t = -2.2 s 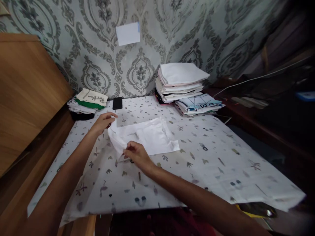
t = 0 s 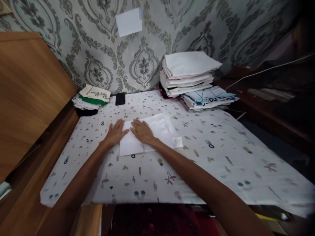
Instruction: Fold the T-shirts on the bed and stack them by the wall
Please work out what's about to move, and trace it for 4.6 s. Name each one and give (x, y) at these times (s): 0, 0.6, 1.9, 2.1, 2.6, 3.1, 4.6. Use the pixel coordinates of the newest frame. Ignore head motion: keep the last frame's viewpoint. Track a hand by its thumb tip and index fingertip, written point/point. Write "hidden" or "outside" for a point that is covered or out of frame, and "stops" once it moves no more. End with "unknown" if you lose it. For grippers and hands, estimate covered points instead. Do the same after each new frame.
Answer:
plain white T-shirt: (149, 136) (147, 138) (167, 129) (166, 127) (165, 133) stops
left hand: (128, 131)/(125, 123) (126, 134)/(123, 132) (172, 140)/(168, 125) (171, 147)/(173, 134) (164, 135)/(164, 126) (152, 118)/(154, 118) (150, 115)/(147, 111)
right hand: (131, 129)/(130, 124) (150, 124)/(146, 119) (175, 127)/(172, 112) (174, 127)/(174, 112) (177, 129)/(170, 124) (166, 148)/(163, 147) (164, 149)/(159, 140)

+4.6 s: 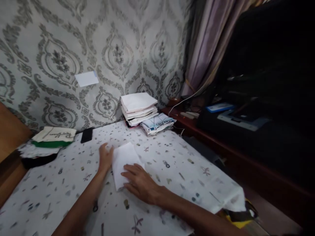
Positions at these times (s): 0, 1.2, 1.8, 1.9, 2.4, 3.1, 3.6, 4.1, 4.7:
plain white T-shirt: (127, 163) (124, 172) (160, 117) (158, 120) (162, 118) (157, 120) stops
cream T-shirt with dark script print: (55, 134) (55, 134) (55, 134) (55, 134) (55, 134) (55, 134) (61, 133) (58, 144) (74, 189)
left hand: (113, 146)/(110, 143) (116, 178)/(112, 168) (151, 117)/(148, 117) (150, 119)/(148, 118) (142, 123)/(144, 121) (43, 144)/(46, 144) (40, 138)/(45, 138) (37, 135)/(38, 137) (95, 189)/(98, 190)
right hand: (125, 182)/(121, 172) (132, 155)/(132, 150) (169, 114)/(169, 113) (170, 116)/(169, 115) (149, 122)/(150, 119) (137, 140)/(135, 138) (116, 177)/(112, 173) (111, 173)/(110, 168) (93, 202)/(99, 175)

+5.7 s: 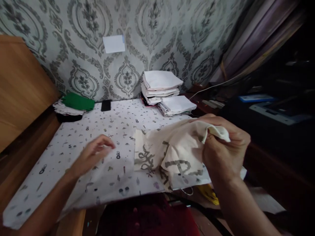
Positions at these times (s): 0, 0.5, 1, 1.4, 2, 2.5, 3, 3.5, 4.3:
cream T-shirt with dark script print: (175, 152) (176, 141) (127, 138) (125, 139) (125, 145) (125, 148) (125, 143) stops
left hand: (113, 149)/(115, 147) (101, 132)/(102, 131) (94, 121)/(90, 123) (99, 146)/(96, 144) (94, 158)/(92, 159) (99, 131)/(101, 132) (103, 114)/(104, 111) (111, 124)/(108, 119) (110, 120)/(107, 115)
right hand: (195, 124)/(189, 126) (231, 114)/(228, 123) (153, 109)/(154, 109) (152, 149)/(155, 148) (155, 163)/(163, 168) (147, 131)/(145, 133) (136, 106)/(135, 103) (133, 121)/(134, 116) (133, 111)/(132, 108)

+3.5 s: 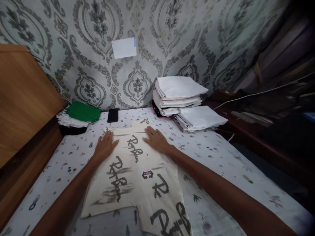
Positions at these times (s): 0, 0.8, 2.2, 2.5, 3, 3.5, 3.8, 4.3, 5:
left hand: (117, 140)/(113, 133) (116, 134)/(112, 128) (100, 156)/(99, 148) (99, 156)/(98, 147) (100, 157)/(99, 148) (115, 162)/(114, 149) (137, 187)/(136, 167) (140, 229)/(143, 221) (145, 204)/(144, 211)
right hand: (143, 138)/(144, 130) (142, 124)/(141, 119) unknown

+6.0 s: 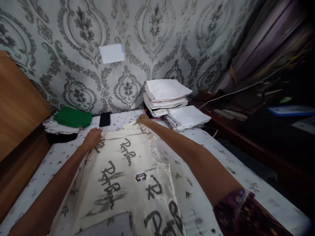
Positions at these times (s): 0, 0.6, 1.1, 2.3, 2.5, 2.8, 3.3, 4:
cream T-shirt with dark script print: (125, 170) (126, 177) (127, 178) (130, 175) (129, 175) (129, 174) (127, 179) (127, 177)
left hand: (99, 135)/(101, 133) (94, 147)/(96, 148) (95, 152)/(98, 152) (114, 153)/(109, 143) (102, 153)/(97, 143) (97, 154)/(92, 145) (95, 186)/(97, 168) (80, 227)/(86, 215)

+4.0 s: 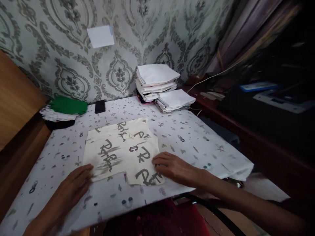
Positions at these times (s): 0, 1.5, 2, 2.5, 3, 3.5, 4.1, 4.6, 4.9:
cream T-shirt with dark script print: (123, 148) (119, 139) (120, 139) (121, 138) (119, 138) (121, 138) stops
left hand: (89, 181)/(92, 176) (94, 148)/(90, 142) (95, 149)/(89, 143) unknown
right hand: (159, 168)/(155, 174) (157, 141)/(154, 134) (159, 141)/(154, 133) (159, 141)/(153, 136) (141, 130)/(138, 130) (141, 124)/(138, 124) (146, 117)/(144, 117) stops

